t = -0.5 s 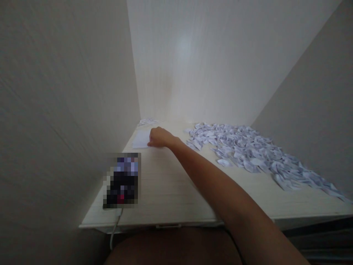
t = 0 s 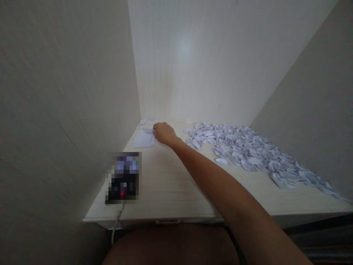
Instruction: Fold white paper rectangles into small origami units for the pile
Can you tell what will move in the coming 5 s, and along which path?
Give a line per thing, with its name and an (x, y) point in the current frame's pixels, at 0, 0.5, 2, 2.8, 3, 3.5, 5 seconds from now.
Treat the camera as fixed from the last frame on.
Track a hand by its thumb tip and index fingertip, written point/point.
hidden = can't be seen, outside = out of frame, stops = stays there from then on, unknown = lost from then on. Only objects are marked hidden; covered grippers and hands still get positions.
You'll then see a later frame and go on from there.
white paper rectangle: (145, 137) (178, 142) (211, 163) (209, 164) (210, 165) (213, 167) (214, 169)
right hand: (155, 131)/(155, 131) (179, 133)/(179, 134) (186, 150)/(181, 156) (183, 159)/(181, 153) (184, 158)/(181, 154) (186, 160)/(183, 155) (184, 156)/(185, 159)

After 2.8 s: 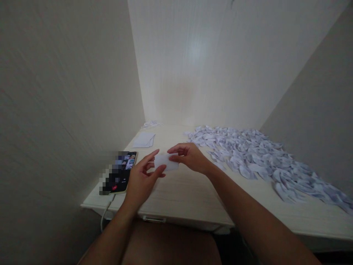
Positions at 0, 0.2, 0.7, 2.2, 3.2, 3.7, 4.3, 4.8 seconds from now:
white paper rectangle: (166, 161) (168, 162) (167, 163) (167, 165) (168, 168) (167, 169) (170, 163) (170, 163)
left hand: (165, 166)/(159, 150) (167, 167)/(162, 153) (165, 165)/(160, 157) (163, 163)/(160, 159) (164, 164)/(161, 158) (164, 163)/(163, 164) (168, 164)/(167, 168) (170, 166)/(170, 169)
right hand: (168, 159)/(168, 153) (170, 159)/(169, 154) (170, 160)/(170, 156) (170, 157)/(172, 159) (167, 162)/(169, 165) (167, 163)/(168, 167) (169, 157)/(170, 161) (170, 156)/(171, 160)

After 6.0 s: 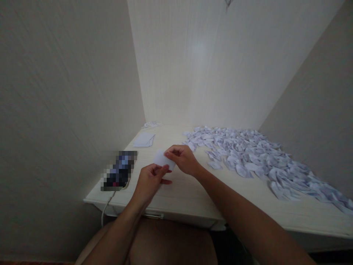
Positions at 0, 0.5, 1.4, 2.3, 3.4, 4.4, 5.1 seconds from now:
white paper rectangle: (164, 160) (164, 159) (165, 160) (166, 157) (166, 163) (162, 152) (160, 155)
left hand: (171, 165)/(170, 170) (174, 166)/(173, 172) (166, 161)/(169, 173) (162, 160)/(160, 162) (162, 162)/(157, 160) (158, 162)/(159, 160) (157, 158)/(152, 150)
right hand: (165, 152)/(167, 158) (165, 151)/(167, 155) (167, 152)/(168, 157) (168, 151)/(169, 156) (168, 163)/(171, 161) (167, 159)/(168, 159) (162, 156)/(169, 154)

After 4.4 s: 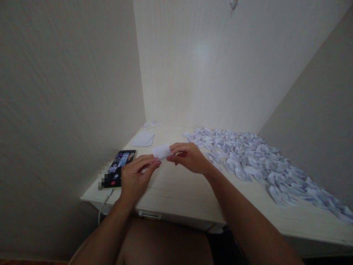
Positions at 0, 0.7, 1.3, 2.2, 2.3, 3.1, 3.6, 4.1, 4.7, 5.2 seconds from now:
white paper rectangle: (162, 152) (160, 155) (160, 156) (161, 162) (161, 163) (162, 159) stops
left hand: (158, 162)/(159, 161) (157, 158)/(152, 150) (156, 156)/(152, 152) (159, 158)/(156, 155) (160, 159)/(157, 155) (163, 162)/(158, 154) (160, 161)/(157, 157) (158, 161)/(157, 163) (162, 159)/(164, 164) (169, 161)/(169, 168)
right hand: (167, 160)/(168, 160) (162, 157)/(169, 155) (162, 155)/(163, 153) (161, 161)/(164, 164) (162, 160)/(164, 164) (163, 157)/(168, 162) (164, 156)/(165, 159) stops

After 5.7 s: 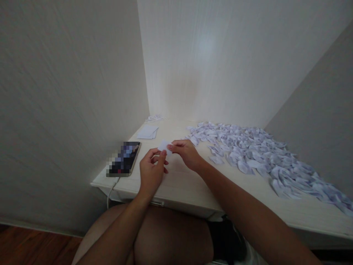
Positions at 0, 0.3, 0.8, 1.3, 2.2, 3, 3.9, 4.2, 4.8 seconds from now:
white paper rectangle: (164, 148) (159, 149) (159, 148) (174, 166) (177, 174) (176, 176) (175, 177) (173, 179) (178, 175)
left hand: (166, 150)/(165, 153) (158, 147)/(155, 144) (162, 149)/(155, 140) (171, 161)/(175, 158) (173, 176)/(176, 176) (174, 177)/(177, 176) (170, 183)/(176, 180) (161, 190)/(170, 184) (171, 186)/(177, 183)
right hand: (167, 146)/(169, 152) (163, 151)/(160, 151) (163, 155)/(159, 147) (177, 160)/(174, 154) (179, 175)/(177, 172) (180, 174)/(176, 174) (180, 174)/(177, 175) (179, 175)/(175, 173) (178, 177)/(180, 168)

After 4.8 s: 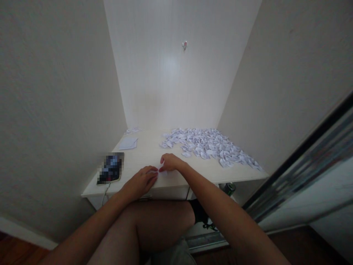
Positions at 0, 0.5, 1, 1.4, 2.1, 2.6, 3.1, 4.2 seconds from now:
white paper rectangle: (160, 170) (160, 171) (159, 172) (159, 172) (160, 172) (159, 172) (163, 171) (161, 158)
left hand: (155, 177)/(159, 175) (155, 177)/(159, 173) (155, 177)/(160, 172) (154, 178)/(160, 172) (155, 179)/(161, 172) (156, 179)/(161, 173) (159, 172)/(161, 170) (165, 161)/(162, 162)
right hand: (160, 172)/(161, 165) (162, 167)/(162, 166) (162, 173)/(159, 172) (162, 173)/(159, 173) (162, 173)/(159, 173) (163, 179)/(159, 171) (167, 186)/(162, 175) (165, 161)/(161, 153)

